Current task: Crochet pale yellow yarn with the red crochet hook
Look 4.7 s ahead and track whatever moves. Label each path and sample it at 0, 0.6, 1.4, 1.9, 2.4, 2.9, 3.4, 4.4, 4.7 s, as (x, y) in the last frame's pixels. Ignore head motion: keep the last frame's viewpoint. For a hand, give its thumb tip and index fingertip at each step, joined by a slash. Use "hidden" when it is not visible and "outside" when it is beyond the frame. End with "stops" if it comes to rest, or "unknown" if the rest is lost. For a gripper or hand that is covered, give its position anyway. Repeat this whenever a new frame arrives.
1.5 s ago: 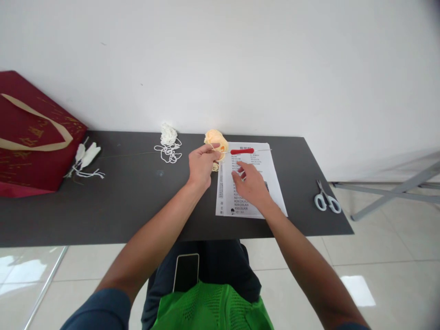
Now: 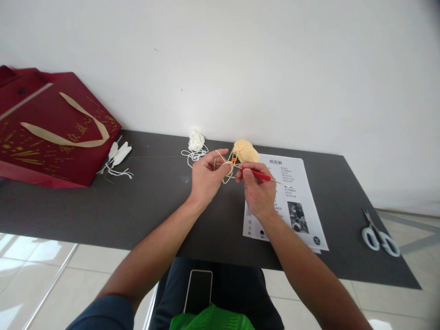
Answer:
red crochet hook: (258, 174) (263, 171) (252, 189) (258, 172) (265, 171) (266, 171) (266, 166) (262, 171) (254, 182)
left hand: (233, 164)/(229, 151) (231, 163)/(226, 150) (232, 163)/(227, 149) (234, 164)/(230, 150) (232, 166)/(228, 150) (227, 169)/(233, 158) (233, 171)/(233, 161) (232, 167)/(232, 151) (232, 163)/(227, 148)
right hand: (243, 169)/(244, 167) (247, 167)/(248, 164) (237, 180)/(235, 171) (244, 169)/(244, 164) (249, 167)/(253, 166) (250, 167)/(251, 167) (254, 164)/(255, 166) (246, 168)/(246, 166) (238, 175)/(239, 168)

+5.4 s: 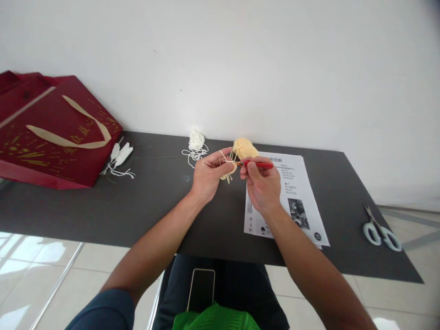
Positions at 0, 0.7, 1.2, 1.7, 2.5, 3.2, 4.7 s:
small pale yellow crochet piece: (233, 166) (229, 171) (227, 175) (224, 178) (227, 167) (231, 168) (231, 167)
left hand: (236, 165)/(231, 149) (230, 170)/(234, 157) (229, 174)/(235, 164) (222, 176)/(236, 170) (232, 167)/(235, 160) (237, 167)/(238, 163) (233, 167)/(232, 155)
right hand: (248, 162)/(251, 162) (248, 166)/(257, 164) (251, 165)/(257, 164) (251, 167)/(257, 166) (248, 162)/(249, 163) (250, 162)/(252, 164) (254, 164)/(260, 166)

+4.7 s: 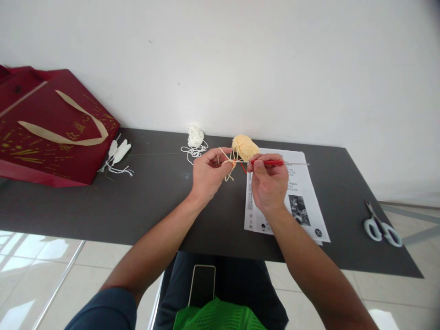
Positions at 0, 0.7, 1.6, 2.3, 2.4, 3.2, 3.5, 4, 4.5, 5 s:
red crochet hook: (269, 163) (255, 176) (258, 167) (268, 163) (267, 161) (259, 159) (257, 160) (247, 180) (257, 165) (263, 163)
left hand: (234, 163)/(232, 151) (227, 159)/(225, 149) (235, 160)/(232, 147) (230, 163)/(233, 151) (230, 164)/(232, 152) (234, 160)/(232, 154) (234, 159)/(231, 147) (230, 153)/(228, 146) (230, 158)/(230, 149) (233, 162)/(232, 147)
right hand: (255, 159)/(261, 162) (241, 172)/(242, 169) (244, 165)/(246, 161) (250, 161)/(254, 162) (252, 159)/(257, 161) (249, 157)/(249, 158) (247, 157)/(248, 159) (236, 175)/(234, 168) (244, 164)/(247, 159) (248, 162)/(254, 160)

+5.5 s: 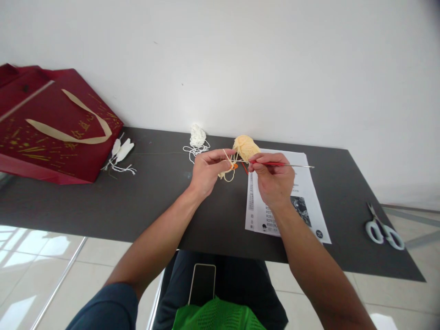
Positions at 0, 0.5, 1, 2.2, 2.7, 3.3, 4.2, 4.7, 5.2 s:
red crochet hook: (271, 164) (268, 160) (269, 164) (257, 162) (258, 161) (240, 144) (230, 138) (234, 137) (234, 138)
small pale yellow crochet piece: (231, 166) (230, 171) (225, 175) (230, 163) (237, 165) (219, 158) (212, 154) stops
left hand: (235, 163)/(235, 152) (233, 168)/(238, 160) (229, 171)/(237, 166) (235, 163)/(239, 159) (242, 164)/(241, 159) (223, 151)/(222, 154) (216, 148)/(215, 150) stops
right hand: (252, 164)/(259, 162) (256, 159)/(260, 160) (253, 165)/(259, 165) (250, 158)/(251, 160) (251, 158)/(250, 160) (234, 171)/(233, 159) (246, 176)/(243, 176) (231, 170)/(229, 172) (238, 167)/(236, 170)

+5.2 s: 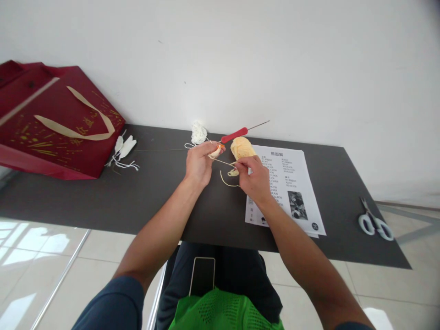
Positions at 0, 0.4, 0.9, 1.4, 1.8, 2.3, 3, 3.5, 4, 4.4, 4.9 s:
red crochet hook: (235, 135) (232, 133) (229, 131) (229, 133) (222, 134) (232, 141) (232, 148) (232, 147) (242, 152) (249, 166) (224, 139)
small pale yellow crochet piece: (216, 151) (214, 149) (210, 148) (211, 150) (205, 148) (214, 152) (210, 155) (210, 155) (219, 160) (225, 166) (203, 150)
pale yellow yarn ball: (243, 148) (243, 148) (248, 148) (259, 148) stops
left hand: (218, 144)/(217, 147) (215, 143)/(217, 146) (211, 142)/(213, 145) (213, 143)/(212, 146) (205, 142)/(207, 142) (217, 147)/(217, 149) (215, 149)/(214, 152) (214, 148)/(212, 152) (225, 152)/(224, 153) (234, 160)/(233, 160) (206, 141)/(206, 144)
right hand: (238, 163)/(236, 166) (241, 165)/(239, 164) (242, 171)/(238, 164) (229, 172)/(228, 159) (256, 168)/(251, 162) (245, 162)/(241, 159) (251, 165)/(247, 157) (232, 176)/(226, 162) (237, 163)/(240, 158) (236, 163)/(239, 155) (247, 157)/(245, 156)

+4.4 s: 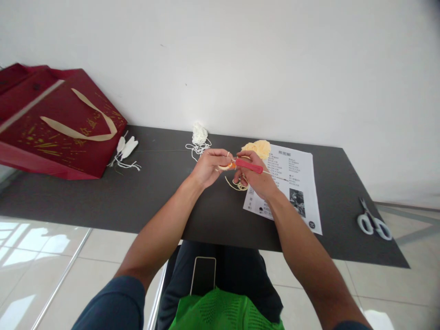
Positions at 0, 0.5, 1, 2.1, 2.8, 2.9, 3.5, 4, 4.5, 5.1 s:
red crochet hook: (249, 166) (224, 139) (222, 137) (242, 154) (241, 150) (237, 144) (242, 149) (244, 150) (237, 152) (232, 183)
small pale yellow crochet piece: (225, 166) (204, 150) (202, 148) (221, 161) (219, 158) (216, 155) (221, 159) (224, 161) (215, 157) (216, 173)
left hand: (233, 160)/(233, 160) (207, 141)/(207, 144) (205, 141)/(205, 144) (226, 154)/(228, 155) (224, 152)/(224, 153) (221, 149)/(221, 151) (226, 152)/(226, 153) (229, 154)/(229, 155) (222, 151)/(220, 152) (219, 170)/(220, 173)
right hand: (236, 162)/(238, 155) (247, 157)/(245, 156) (261, 165)/(254, 153) (231, 171)/(229, 153) (243, 161)/(239, 160) (244, 164)/(239, 167) (229, 169)/(228, 171) (234, 163)/(235, 166) (246, 157)/(245, 160) (247, 170)/(244, 168)

